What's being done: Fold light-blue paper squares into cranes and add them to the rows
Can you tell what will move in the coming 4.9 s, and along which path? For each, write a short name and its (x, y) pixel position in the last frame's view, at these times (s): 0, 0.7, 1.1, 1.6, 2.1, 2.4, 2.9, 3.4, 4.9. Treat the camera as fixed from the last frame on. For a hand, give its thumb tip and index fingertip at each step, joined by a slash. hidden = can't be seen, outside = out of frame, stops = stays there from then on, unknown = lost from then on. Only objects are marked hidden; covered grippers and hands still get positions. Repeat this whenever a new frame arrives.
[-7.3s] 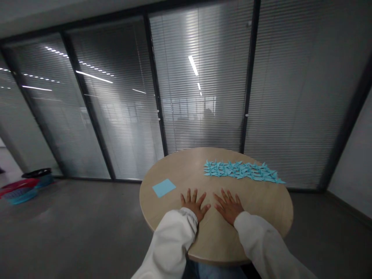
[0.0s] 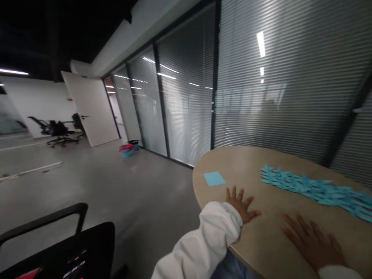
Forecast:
left hand: (261, 215)/(254, 197) (261, 205)/(256, 191) (261, 205)/(256, 191) unknown
right hand: (286, 231)/(285, 215) (286, 218)/(287, 207) (286, 219)/(287, 207) unknown

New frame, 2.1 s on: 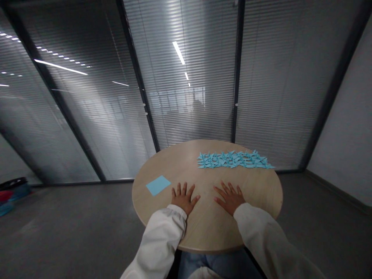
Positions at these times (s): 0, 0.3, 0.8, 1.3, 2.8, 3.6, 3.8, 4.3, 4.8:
light-blue paper square: (158, 185) (158, 185) (158, 185) (158, 185) (158, 183) (160, 182) (172, 181) (199, 185) (200, 184)

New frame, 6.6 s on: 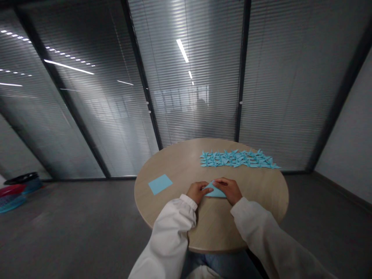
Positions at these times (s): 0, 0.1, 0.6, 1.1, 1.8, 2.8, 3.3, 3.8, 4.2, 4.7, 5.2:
light-blue paper square: (213, 191) (213, 191) (214, 186) (216, 184) (207, 189) (210, 183) (210, 183) (212, 179) (212, 178) (214, 174) (210, 180)
left hand: (213, 190)/(212, 191) (213, 190)/(213, 192) (211, 186)/(207, 185) (207, 181)/(207, 182) (200, 175)/(198, 176) (208, 181)/(208, 187) (211, 183)/(210, 192) (213, 186)/(215, 195) (214, 188)/(215, 196) (212, 186)/(212, 195) (211, 185)/(209, 189)
right hand: (214, 183)/(213, 182) (214, 183)/(213, 182) (219, 179)/(218, 179) (220, 178)/(219, 177) (213, 187)/(214, 187) (216, 182)/(216, 181) (218, 180)/(217, 179) (219, 180)/(218, 177) (220, 178)/(220, 176) (223, 176)/(222, 175) (219, 179)/(218, 178)

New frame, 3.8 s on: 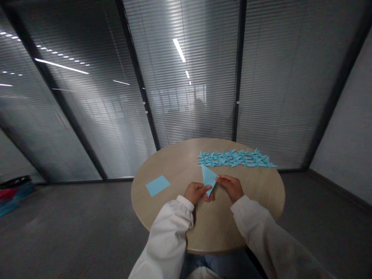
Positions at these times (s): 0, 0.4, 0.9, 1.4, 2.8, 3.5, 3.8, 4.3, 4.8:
light-blue paper square: (209, 179) (210, 178) (212, 174) (208, 180) (205, 184) (203, 186) (203, 191) (205, 182) (208, 184)
left hand: (211, 186)/(212, 195) (212, 187)/(213, 196) (210, 186)/(210, 195) (209, 185)/(206, 189) (195, 173)/(195, 181) (193, 173)/(194, 178) (196, 175)/(197, 179) (204, 183)/(202, 179) (208, 182)/(208, 182)
right hand: (217, 180)/(216, 177) (218, 178)/(217, 176) (220, 175)/(219, 174) (217, 179)/(216, 178) (206, 198)/(205, 201) (214, 185)/(213, 171) (210, 192)/(205, 191) (210, 188)/(209, 188) (212, 185)/(213, 188)

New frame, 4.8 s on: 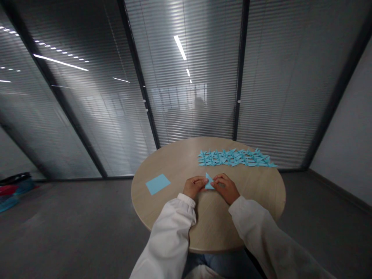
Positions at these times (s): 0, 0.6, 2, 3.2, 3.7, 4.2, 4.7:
light-blue paper square: (209, 182) (209, 184) (213, 182) (214, 186) (211, 179) (210, 175) (208, 173)
left hand: (209, 181)/(208, 180) (209, 181)/(209, 182) (212, 184)/(208, 180) (211, 186)/(211, 192) (208, 181)/(207, 188) (207, 178)/(207, 183) (205, 176)/(206, 182)
right hand: (212, 183)/(213, 187) (212, 183)/(213, 183) (219, 175)/(218, 174) (215, 177)/(214, 178) (213, 179)/(213, 172) (211, 181)/(211, 181) (214, 179)/(213, 179)

